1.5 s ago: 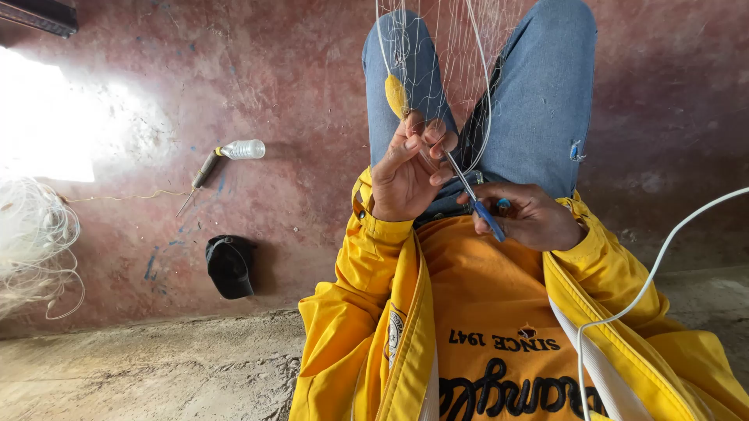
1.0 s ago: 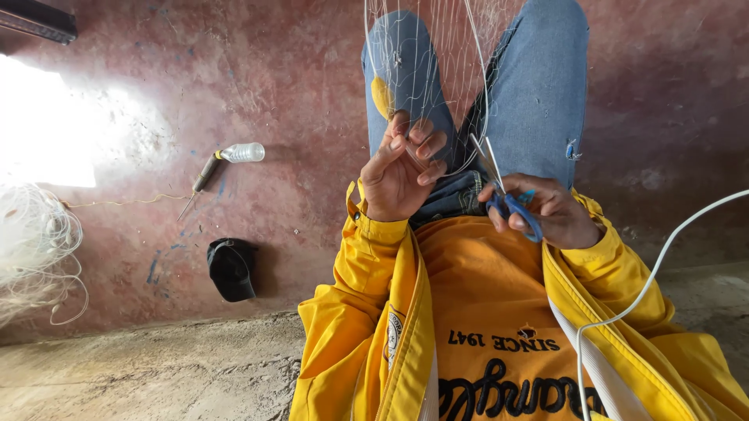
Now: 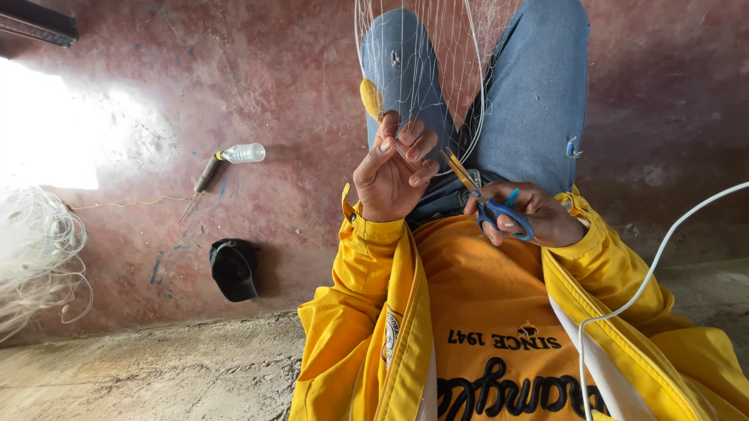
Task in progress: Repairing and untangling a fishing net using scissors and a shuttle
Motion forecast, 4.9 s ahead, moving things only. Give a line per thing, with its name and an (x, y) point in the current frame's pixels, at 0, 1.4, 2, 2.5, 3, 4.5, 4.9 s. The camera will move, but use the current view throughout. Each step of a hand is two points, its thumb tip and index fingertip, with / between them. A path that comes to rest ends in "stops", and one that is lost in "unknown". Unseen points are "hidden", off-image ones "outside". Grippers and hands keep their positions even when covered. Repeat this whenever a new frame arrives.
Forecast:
blue-handled scissors: (483, 201) (491, 191) (490, 191) (490, 190) (493, 192) (491, 197) (564, 128)
teal netting shuttle: (511, 198) (519, 185) (519, 185) (518, 184) (522, 185) (522, 191) (584, 149)
fishing net with yellow float: (418, 76) (421, 75) (420, 76) (421, 76) (418, 76) (417, 75) (397, 72)
left hand: (393, 145)/(385, 140) (395, 145)/(386, 139) (394, 145)/(386, 139) (395, 147)/(386, 142) (402, 150)/(389, 146) (398, 150)/(387, 145) (374, 136)/(366, 132)
right hand: (499, 222)/(473, 208) (514, 205)/(480, 207) (515, 204)/(481, 206) (516, 203)/(481, 206) (520, 205)/(488, 209) (509, 218)/(484, 205) (550, 150)/(579, 130)

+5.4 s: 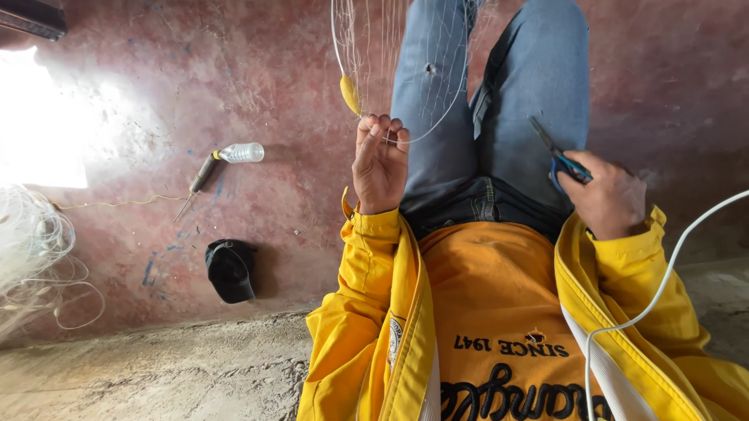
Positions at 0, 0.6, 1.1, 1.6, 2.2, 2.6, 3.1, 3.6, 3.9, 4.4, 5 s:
blue-handled scissors: (556, 154) (544, 153) (590, 201) (569, 177) (568, 174) (583, 164) stops
teal netting shuttle: (575, 170) (568, 167) (604, 213) (588, 171) (591, 165) (605, 143) (480, 142) (449, 163) (458, 158) (472, 142) (550, 100)
fishing net with yellow float: (392, 70) (370, 54) (383, 54) (394, 68) (415, 71) (424, 71) (433, 75) (448, 70) (459, 69) (461, 68) (450, 72)
left hand: (378, 129)/(374, 124) (361, 122)/(352, 117) (366, 121)/(358, 114) (376, 137)/(371, 130) (395, 141)/(397, 146) (402, 142)/(401, 148) (410, 148)/(410, 150) (427, 148)/(430, 144) (443, 157)/(453, 133) (469, 161)/(466, 133) (437, 135)/(443, 136)
right hand: (559, 170)/(566, 157) (542, 171)/(559, 149) (581, 216)/(582, 192) (567, 176)/(577, 162) (564, 180)/(580, 174) (583, 144)/(579, 135) (461, 140)/(455, 130) (450, 165)/(443, 150) (449, 167)/(475, 143) (465, 148)/(465, 139) (566, 88)/(568, 83)

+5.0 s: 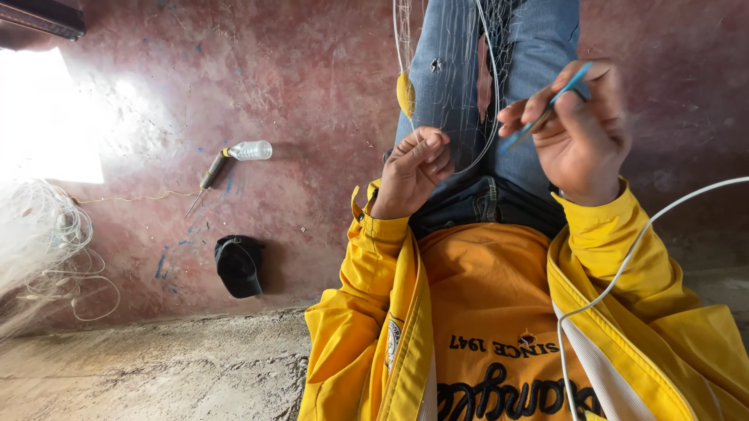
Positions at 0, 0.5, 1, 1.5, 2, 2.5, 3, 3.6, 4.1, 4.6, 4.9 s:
teal netting shuttle: (547, 108) (568, 117) (479, 162) (525, 166) (536, 161) (547, 162) (529, 165) (502, 165) (494, 160) (446, 195) (439, 196)
fishing net with yellow float: (448, 77) (443, 78) (442, 79) (439, 83) (438, 80) (439, 81) (431, 80) (433, 76) (417, 92) (410, 125) (411, 121)
left hand: (435, 140)/(441, 141) (423, 137)/(429, 139) (420, 139)/(431, 138) (419, 146)/(427, 149) (422, 152)/(410, 156) (444, 169)/(419, 170) (439, 162)/(409, 165) (453, 167)/(422, 177) (413, 178)/(397, 176) (400, 208)/(390, 202) (403, 206)/(392, 202)
right hand: (562, 96)/(565, 91) (549, 130)/(544, 125) (449, 151)/(444, 147) (492, 181)/(488, 184) (488, 175)/(491, 159) (493, 180)/(501, 163) (472, 170)/(476, 151) (463, 142)/(459, 141) (459, 162)/(451, 162) (412, 196)/(408, 192) (406, 197)/(402, 194)

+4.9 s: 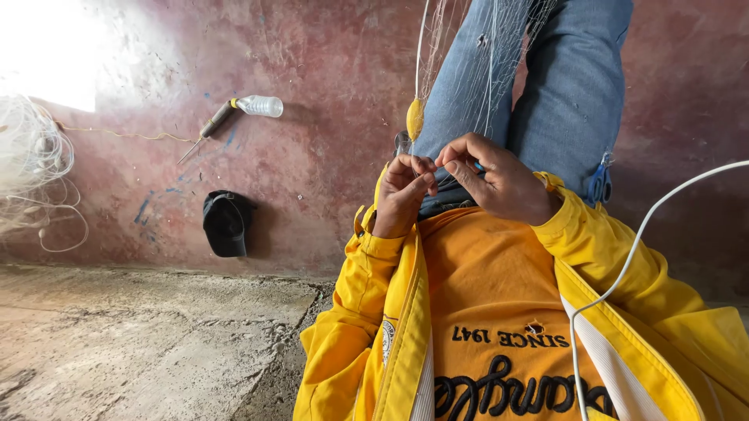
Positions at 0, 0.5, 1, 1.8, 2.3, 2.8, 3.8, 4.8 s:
teal netting shuttle: (479, 165) (501, 159) (488, 169) (491, 166) (486, 206) (482, 236) (486, 156) (502, 188)
fishing net with yellow float: (462, 84) (475, 79) (472, 79) (473, 80) (465, 78) (467, 75) (493, 72) (493, 79)
left hand: (431, 175)/(420, 169) (446, 171)/(433, 163) (444, 170)/(435, 157) (450, 167)/(439, 160) (444, 165)/(431, 160) (442, 163)/(427, 160) (433, 141)/(443, 168) (439, 147)/(448, 168)
right hand: (443, 161)/(440, 157) (468, 150)/(464, 148) (462, 161)/(458, 157) (464, 157)/(460, 153) (453, 206)/(453, 200) (448, 240)/(439, 242) (477, 157)/(479, 145) (492, 203)/(488, 177)

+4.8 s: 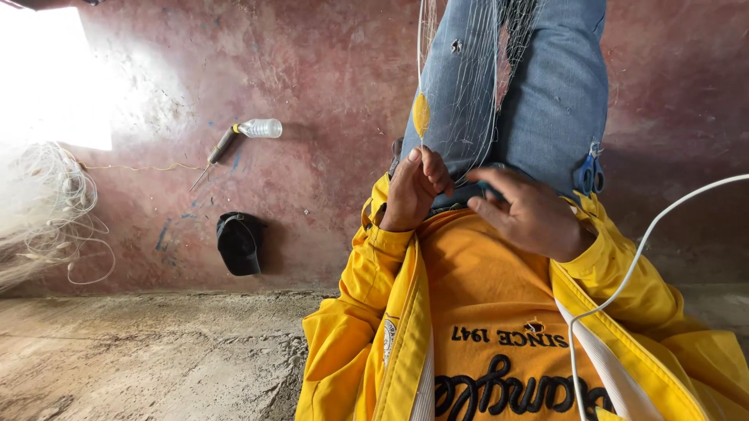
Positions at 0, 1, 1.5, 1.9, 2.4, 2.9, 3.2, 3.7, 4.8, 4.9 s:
teal netting shuttle: (480, 187) (474, 239) (438, 234) (435, 208) (432, 178) (440, 175) (444, 182) (477, 235) (471, 211) (468, 215)
fishing net with yellow float: (461, 82) (454, 81) (441, 82) (439, 83) (451, 84) (462, 77) (465, 79) (460, 87) stops
left hand: (418, 152)/(429, 172) (422, 151)/(425, 154) (428, 186)/(408, 174) (402, 161)/(407, 171) (402, 158)/(418, 175) (403, 169)/(425, 172) (411, 166)/(429, 175) (417, 181)/(426, 182) (432, 181)/(421, 179) (433, 182)/(421, 180)
right hand: (471, 203)/(466, 177) (455, 245)/(445, 243) (436, 237)/(408, 226) (452, 189)/(428, 179) (440, 184)/(438, 176) (442, 178)/(429, 160) (436, 193)/(428, 178) (475, 237)/(461, 230) (456, 213)/(445, 200) (455, 215)/(440, 204)

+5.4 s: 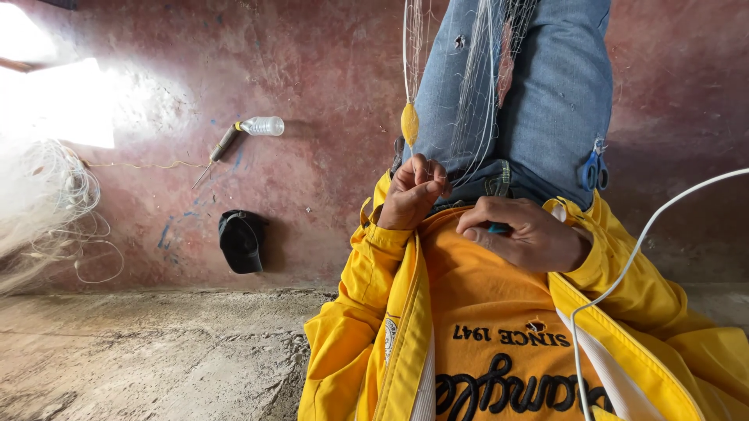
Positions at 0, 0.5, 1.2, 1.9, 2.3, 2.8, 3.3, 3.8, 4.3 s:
teal netting shuttle: (497, 229) (493, 173) (477, 166) (516, 116) (580, 107) outside (628, 229) (623, 172) (560, 187)
fishing net with yellow float: (454, 87) (458, 85) (465, 74) (501, 50) (535, 32) (559, 38) (550, 36) (536, 38) (551, 47)
left hand: (437, 187)/(419, 183) (422, 191)/(421, 180) (429, 181)/(434, 172) (470, 150)/(470, 146) (500, 130)/(502, 128) (538, 127)/(559, 124) (534, 132)/(551, 128) (509, 126)/(522, 125) (534, 149)/(544, 148)
right hand: (467, 231)/(452, 227) (492, 173)/(468, 163) (472, 168)/(478, 152) (522, 124)/(533, 99) (591, 101)/(573, 80) outside (628, 236)/(602, 232) (592, 172)/(606, 138) (546, 195)/(547, 177)

